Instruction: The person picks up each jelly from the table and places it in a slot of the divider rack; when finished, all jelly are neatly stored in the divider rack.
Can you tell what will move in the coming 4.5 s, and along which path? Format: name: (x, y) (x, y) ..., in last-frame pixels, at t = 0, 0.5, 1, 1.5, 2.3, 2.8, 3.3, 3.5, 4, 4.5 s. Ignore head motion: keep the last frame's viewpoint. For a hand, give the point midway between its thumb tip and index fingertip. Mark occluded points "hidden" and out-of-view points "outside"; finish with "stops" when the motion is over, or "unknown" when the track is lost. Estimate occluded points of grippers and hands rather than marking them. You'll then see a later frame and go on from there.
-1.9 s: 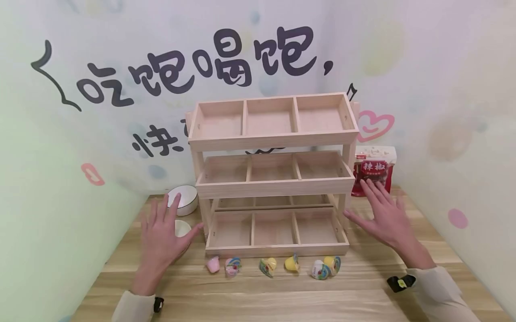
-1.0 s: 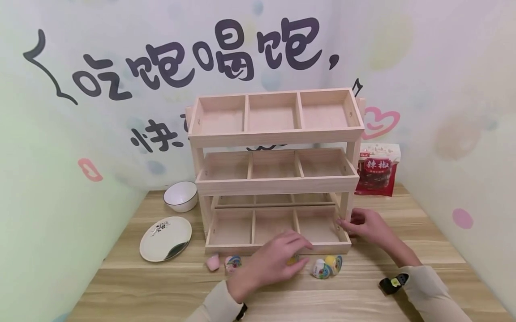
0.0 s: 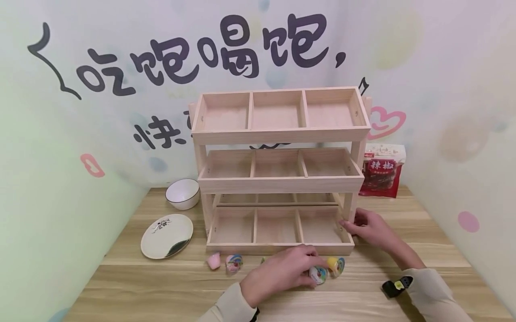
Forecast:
white jelly cup: (318, 275) (319, 263) (316, 234) (315, 227) (311, 229) stops
left hand: (321, 276) (320, 264) (320, 235) (318, 229) (312, 234) (312, 232) (314, 231) (312, 232) (324, 231) (342, 275)

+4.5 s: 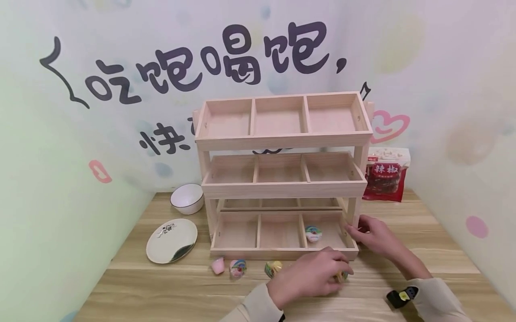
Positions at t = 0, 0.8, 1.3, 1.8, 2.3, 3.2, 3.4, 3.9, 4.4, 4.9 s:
yellow jelly cup: (341, 276) (341, 275) (340, 274) (340, 276) (341, 264) (332, 230) stops
left hand: (345, 280) (342, 276) (343, 278) (343, 279) (345, 266) (336, 232) stops

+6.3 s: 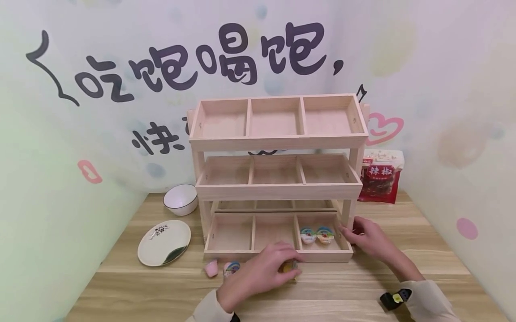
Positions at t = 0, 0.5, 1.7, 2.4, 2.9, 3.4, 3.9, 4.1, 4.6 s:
yellow jelly cup: (290, 267) (291, 270) (294, 272) (295, 272) (293, 249) (287, 233) stops
left hand: (301, 266) (297, 275) (297, 274) (300, 271) (297, 251) (292, 235) stops

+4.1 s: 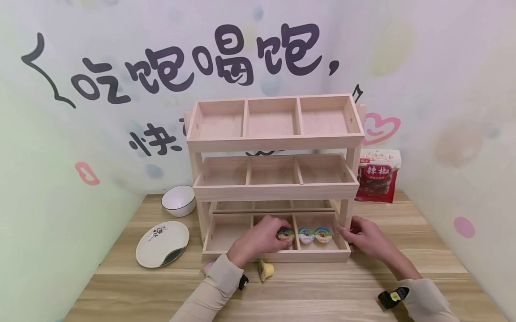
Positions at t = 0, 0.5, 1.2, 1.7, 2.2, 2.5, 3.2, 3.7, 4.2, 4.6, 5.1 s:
yellow jelly cup: (265, 270) (265, 270) (265, 270) (265, 270) (268, 271) (268, 272) (266, 269) (266, 240) (265, 233) (266, 236) (268, 237)
left hand: (291, 238) (291, 237) (268, 246) (262, 260) (270, 276) (272, 276) (272, 270) (273, 242) (272, 235) (272, 238) (275, 239)

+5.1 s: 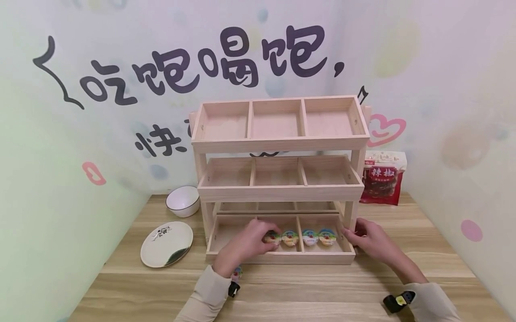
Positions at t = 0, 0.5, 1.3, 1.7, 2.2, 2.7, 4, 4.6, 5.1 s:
pink jelly cup: (236, 273) (236, 273) (236, 273) (236, 273) (234, 272) (235, 273) (244, 235) (243, 238) (244, 240)
left hand: (279, 241) (278, 242) (262, 247) (243, 259) (236, 275) (238, 276) (248, 236) (246, 239) (246, 242)
right hand: (342, 226) (342, 227) (343, 232) stops

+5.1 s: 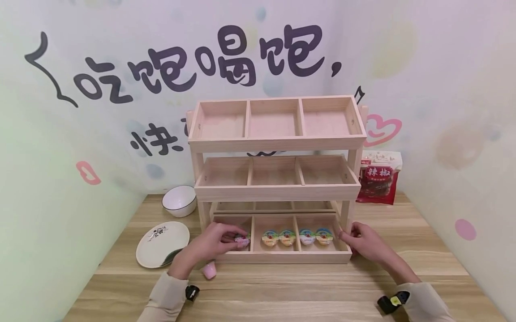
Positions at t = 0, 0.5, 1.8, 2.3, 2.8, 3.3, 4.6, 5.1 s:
pink jelly cup: (209, 270) (209, 270) (209, 269) (215, 273) (221, 277) (222, 276) (223, 266) (228, 229)
left hand: (243, 242) (243, 242) (214, 257) (217, 271) (227, 275) (229, 277) (228, 267) (234, 228)

